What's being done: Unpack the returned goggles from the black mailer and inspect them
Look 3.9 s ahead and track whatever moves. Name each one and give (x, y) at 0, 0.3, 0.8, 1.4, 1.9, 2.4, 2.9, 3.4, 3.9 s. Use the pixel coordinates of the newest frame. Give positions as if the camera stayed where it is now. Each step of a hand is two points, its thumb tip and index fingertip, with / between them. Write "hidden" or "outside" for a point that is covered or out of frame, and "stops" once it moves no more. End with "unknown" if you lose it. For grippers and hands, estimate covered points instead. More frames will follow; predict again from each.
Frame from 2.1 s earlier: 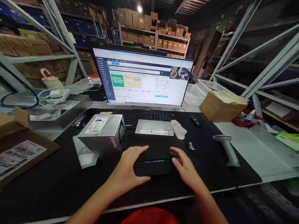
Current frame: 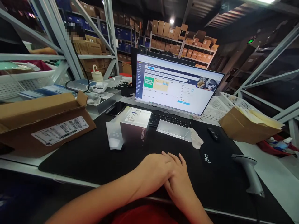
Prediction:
black Wakening goggles case: hidden (162, 176) (175, 173) (187, 169) (203, 173) (222, 179) (176, 157) (179, 158) (197, 155)
open silver box tray: (174, 131) (174, 131) (174, 131) (174, 131) (175, 131) (176, 163) (176, 159) (179, 160) (193, 161)
left hand: (172, 173)/(169, 178) (161, 181)/(165, 161) (159, 189)/(171, 153) (162, 173)/(188, 155) (162, 137)/(164, 138) (164, 172)/(165, 174) (160, 167)/(163, 163) (149, 146)/(139, 134) (126, 118)/(118, 116)
right hand: (163, 172)/(156, 159) (171, 172)/(164, 159) (203, 177)/(193, 166) (215, 169)/(209, 149) unknown

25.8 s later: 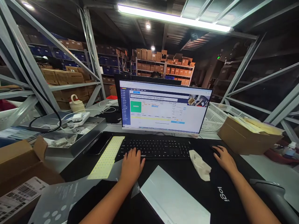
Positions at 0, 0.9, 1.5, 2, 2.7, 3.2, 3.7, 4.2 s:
left hand: (142, 158)/(139, 151) (142, 157)/(139, 151) (142, 157)/(139, 151) (137, 154)/(134, 149) (128, 154)/(125, 150) (124, 154)/(123, 153) (126, 154)/(124, 150) (135, 157)/(134, 150)
right hand: (215, 152)/(213, 147) (215, 152)/(213, 147) (215, 152)/(213, 147) (155, 155)/(152, 146) (140, 156)/(141, 148) (140, 156)/(140, 148) (140, 157)/(141, 148) (142, 153)/(144, 146)

